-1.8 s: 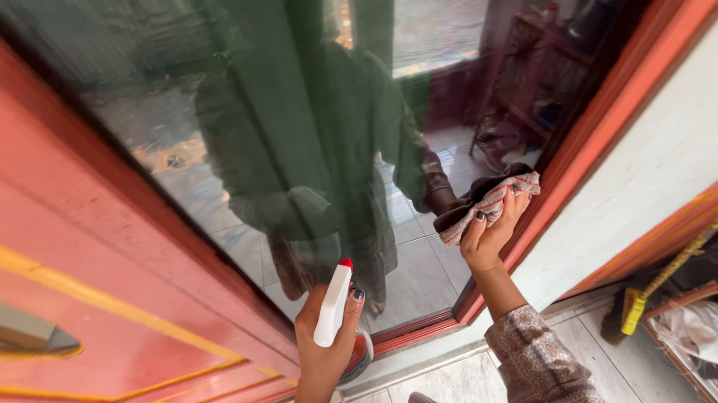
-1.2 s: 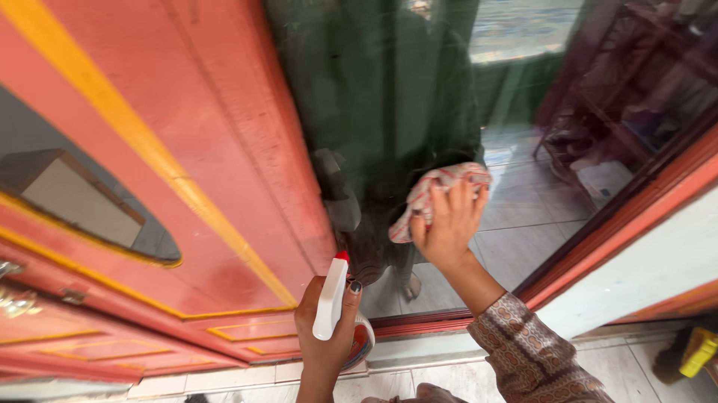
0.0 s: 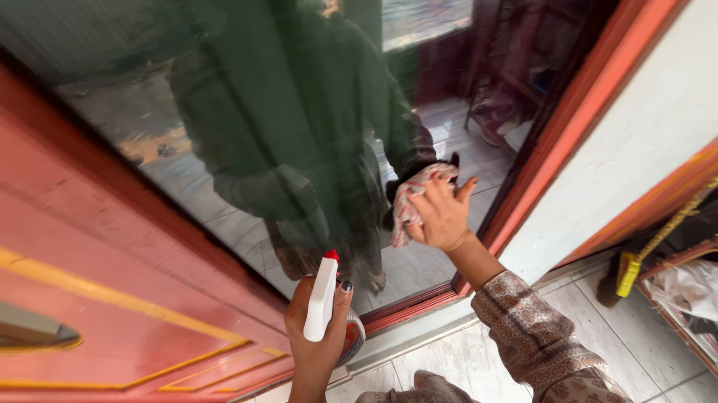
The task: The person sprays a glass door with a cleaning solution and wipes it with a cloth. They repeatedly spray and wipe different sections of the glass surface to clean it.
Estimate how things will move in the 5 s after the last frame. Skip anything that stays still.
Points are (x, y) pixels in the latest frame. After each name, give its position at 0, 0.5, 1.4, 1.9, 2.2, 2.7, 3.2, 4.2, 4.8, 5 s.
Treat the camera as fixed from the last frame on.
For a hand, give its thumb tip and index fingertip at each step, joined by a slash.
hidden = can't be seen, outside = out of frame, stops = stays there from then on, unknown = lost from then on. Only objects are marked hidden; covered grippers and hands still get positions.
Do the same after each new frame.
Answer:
spray bottle with white head and red nozzle: (320, 308) (335, 308) (262, 351) (305, 304) (363, 254) (469, 157) (453, 148) (474, 236) (453, 243) (447, 246)
red-striped cloth: (420, 198) (480, 192) (306, 232) (366, 154) (496, 73) outside outside (594, 126) (511, 222) (517, 205)
left hand: (345, 285)/(336, 287) (360, 287)/(351, 289) (286, 321)/(269, 306) (335, 282)/(324, 260) (400, 237)/(392, 212) (529, 145)/(527, 92) outside (522, 230)/(521, 198) (492, 236)/(490, 208) (486, 239)/(484, 207)
right hand: (407, 217)/(410, 190) (473, 202)/(495, 174) (292, 253)/(287, 229) (351, 177)/(358, 134) (485, 83)/(527, 30) outside unknown

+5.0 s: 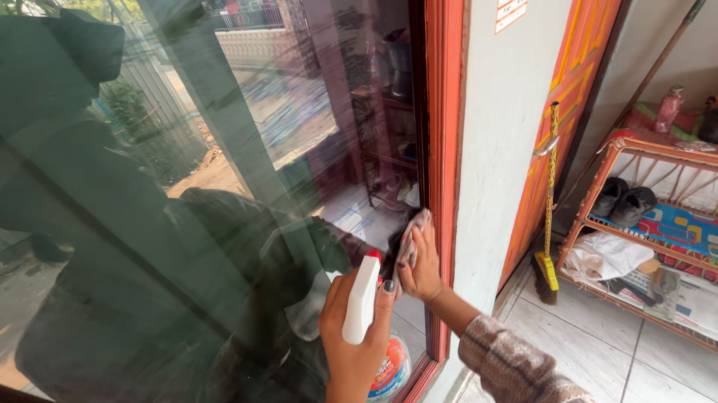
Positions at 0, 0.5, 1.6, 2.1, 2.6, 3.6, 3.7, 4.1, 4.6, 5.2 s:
spray bottle with white head and red nozzle: (360, 310) (346, 315) (341, 270) (325, 273) (324, 296) (351, 329) (349, 331) (338, 324) (332, 326) (340, 309)
red-striped cloth: (409, 246) (393, 145) (360, 60) outside outside (413, 252) (412, 245) (389, 153) (387, 233) (360, 22)
left hand: (385, 289)/(372, 266) (372, 290)/(358, 268) (372, 246)/(358, 226) (355, 250)/(341, 225) (355, 273)/(343, 244) (383, 307)/(372, 283) (380, 307)/(368, 283) (368, 299)/(357, 280) (360, 300)/(349, 275) (371, 285)/(356, 256)
right hand: (403, 259)/(417, 226) (390, 149)/(398, 108) (351, 65)/outside outside outside (410, 259)/(423, 228) (409, 252)/(421, 221) (385, 163)/(399, 119) (381, 245)/(384, 209) (352, 29)/outside

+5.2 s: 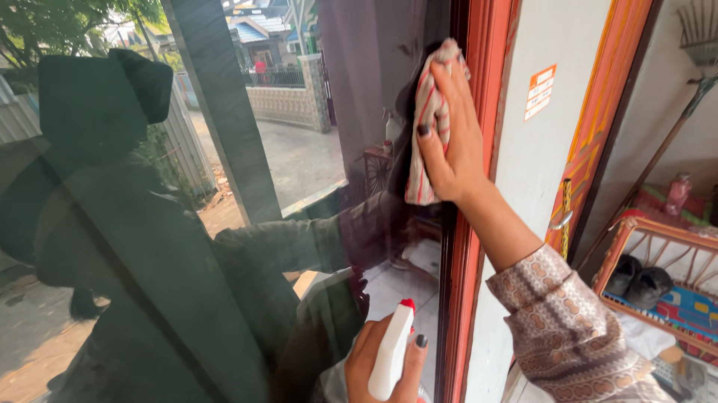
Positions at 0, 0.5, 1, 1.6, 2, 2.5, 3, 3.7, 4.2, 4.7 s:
spray bottle with white head and red nozzle: (389, 360) (383, 359) (389, 375) (403, 391) (405, 393) (405, 389) (398, 387) (386, 369) (377, 365) (390, 387)
red-striped cloth: (432, 121) (430, 108) (429, 98) (441, 232) (440, 307) (439, 254) (430, 294) (408, 108) (417, 128) (424, 143)
left hand: (420, 338)/(405, 310) (411, 337)/(398, 309) (418, 356)/(406, 325) (433, 370)/(422, 346) (433, 373)/(421, 349) (430, 365)/(418, 341) (423, 365)/(412, 338) (416, 346)/(400, 312) (405, 347)/(392, 313) (422, 363)/(409, 334)

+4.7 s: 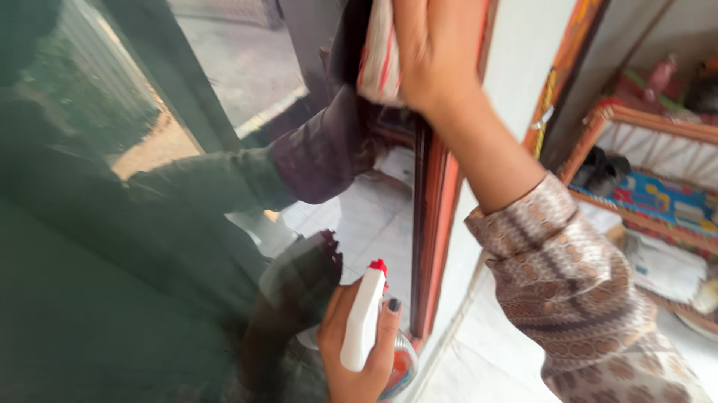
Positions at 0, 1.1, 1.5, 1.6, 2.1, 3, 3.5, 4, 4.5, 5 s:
spray bottle with white head and red nozzle: (360, 331) (395, 335) (387, 342) (380, 341) (347, 356) (317, 324) (311, 330) (318, 328) (328, 328) (324, 336)
red-striped cloth: (383, 47) (413, 262) (408, 222) (405, 210) (376, 200) (326, 58) outside outside (332, 76) outside
left hand: (391, 304)/(377, 276) (422, 308)/(407, 281) (414, 313)/(399, 290) (409, 313)/(393, 289) (378, 323)/(362, 300) (356, 291)/(334, 258) (348, 296)/(328, 258) (357, 292)/(339, 263) (367, 293)/(351, 260) (362, 305)/(344, 266)
right hand: (408, 11)/(407, 1) (411, 275)/(421, 247) (403, 233)/(418, 199) (397, 221)/(413, 186) (370, 215)/(370, 167) (318, 69)/outside outside outside (338, 87)/outside outside

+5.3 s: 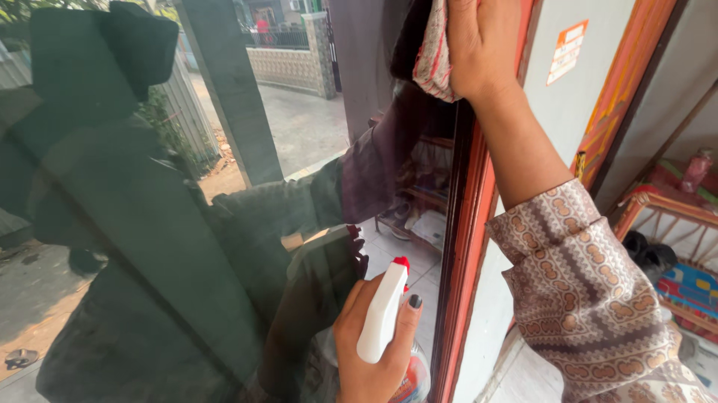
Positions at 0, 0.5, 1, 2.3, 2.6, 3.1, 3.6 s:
spray bottle with white head and red nozzle: (379, 324) (386, 322) (387, 327) (399, 350) stops
red-striped cloth: (435, 47) (444, 149) (438, 254) (446, 236) (437, 292) (440, 274) (430, 283)
left hand: (413, 300)/(400, 274) (421, 303)/(410, 283) (420, 307)/(408, 282) (427, 332)/(417, 308) (427, 333)/(415, 305) stops
right hand: outside (449, 154)/(461, 106) (433, 260)/(445, 227) (443, 243)/(458, 206) (435, 304)/(444, 274) (436, 284)/(450, 251) (423, 302)/(430, 270)

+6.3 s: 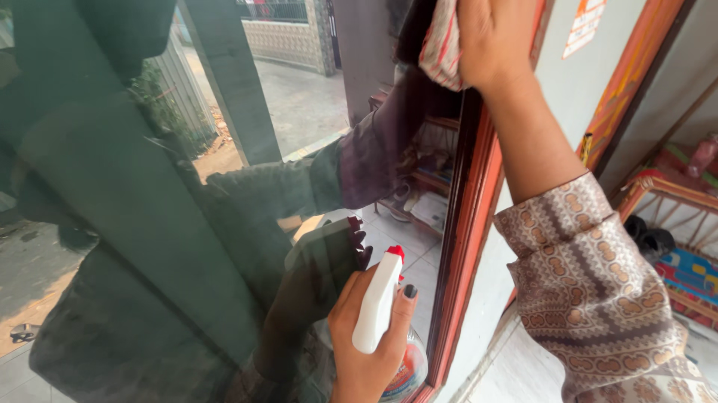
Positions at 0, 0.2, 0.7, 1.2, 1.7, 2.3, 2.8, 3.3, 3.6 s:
spray bottle with white head and red nozzle: (375, 313) (385, 318) (396, 324) (394, 327) (390, 338) (383, 347) (378, 349) stops
red-striped cloth: (442, 43) (446, 80) (456, 174) (438, 271) (437, 231) (438, 260) (441, 249) (414, 268) (427, 299)
left hand: (408, 290)/(395, 267) (419, 295)/(406, 273) (429, 304)/(416, 284) (425, 308)/(412, 286) (420, 319)/(406, 296) (412, 325)/(398, 303) (406, 328)/(393, 307) stops

